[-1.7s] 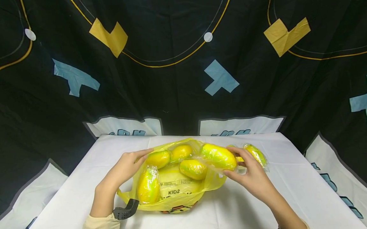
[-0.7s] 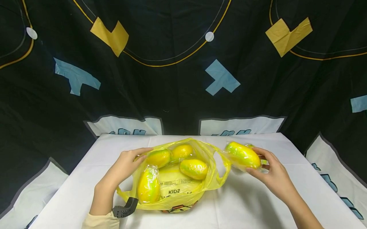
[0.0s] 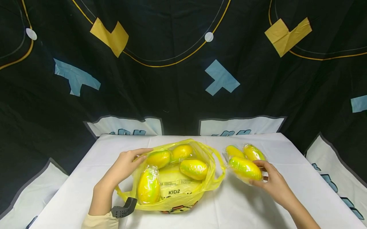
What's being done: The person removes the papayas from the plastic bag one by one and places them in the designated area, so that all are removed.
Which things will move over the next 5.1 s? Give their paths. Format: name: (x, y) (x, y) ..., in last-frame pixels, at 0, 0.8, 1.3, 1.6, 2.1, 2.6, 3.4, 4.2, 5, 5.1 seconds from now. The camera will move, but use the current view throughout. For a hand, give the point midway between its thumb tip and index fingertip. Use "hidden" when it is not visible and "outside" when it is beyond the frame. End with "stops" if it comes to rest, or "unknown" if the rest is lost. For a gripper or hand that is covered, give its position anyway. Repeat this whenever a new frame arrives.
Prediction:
plastic-wrapped yellow papaya: (245, 169) (242, 179) (243, 179) (242, 179) (242, 180) (241, 183) stops
right hand: (245, 170) (242, 180) (242, 180) (241, 180) (241, 178) (239, 176) (231, 171) (200, 168) (177, 171) (175, 172)

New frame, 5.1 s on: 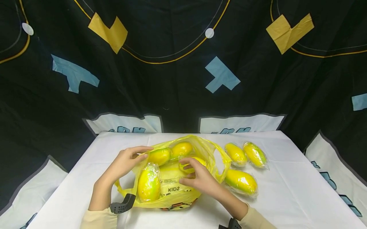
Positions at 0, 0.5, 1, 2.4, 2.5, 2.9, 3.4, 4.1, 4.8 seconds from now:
plastic-wrapped yellow papaya: (149, 183) (149, 183) (149, 183) (151, 184) (151, 184) (155, 182) (161, 180) (168, 179) (185, 177)
right hand: (175, 169) (164, 171) (155, 173) (149, 180) (149, 180) (153, 178) (158, 176) (166, 176) (184, 174)

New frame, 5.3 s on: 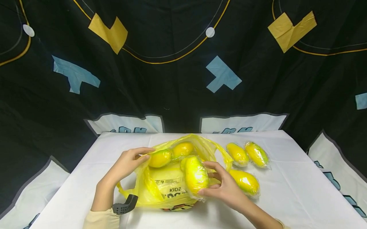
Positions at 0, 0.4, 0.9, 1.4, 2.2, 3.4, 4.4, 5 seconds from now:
plastic-wrapped yellow papaya: (196, 176) (208, 173) (222, 169) (236, 165) (258, 163) (270, 167) (274, 170) (275, 171)
right hand: (196, 175) (208, 173) (223, 170) (239, 165) (260, 163) (272, 168) (275, 174) (275, 176)

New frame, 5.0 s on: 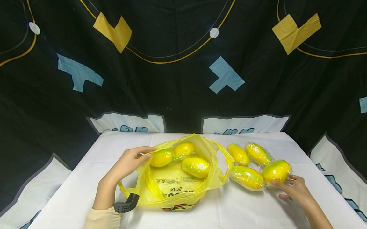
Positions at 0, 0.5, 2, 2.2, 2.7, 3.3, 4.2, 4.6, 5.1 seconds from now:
right hand: (277, 178) (276, 179) (270, 160) (261, 157) (241, 153) (206, 153) (190, 161) (187, 163) (189, 166)

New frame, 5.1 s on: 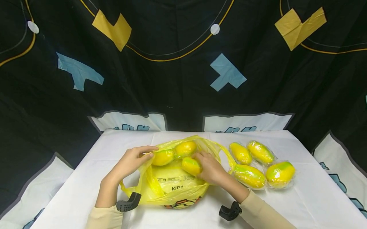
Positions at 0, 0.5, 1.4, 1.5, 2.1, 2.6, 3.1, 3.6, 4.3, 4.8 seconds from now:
plastic-wrapped yellow papaya: (194, 167) (193, 168) (189, 165) (189, 164) (196, 162) (210, 160) (224, 159) (237, 157) (264, 155) (276, 152)
right hand: (190, 165) (189, 166) (187, 163) (187, 163) (194, 161) (207, 159) (220, 158) (233, 158) (260, 154) (273, 152)

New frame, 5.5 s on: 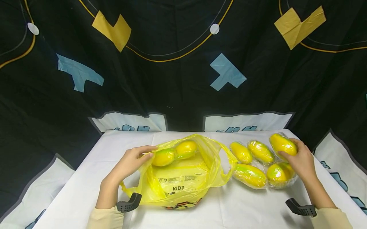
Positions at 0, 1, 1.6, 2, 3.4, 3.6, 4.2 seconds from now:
right hand: (281, 145) (279, 147) (279, 150) (279, 150) (261, 136) (252, 136) (223, 139)

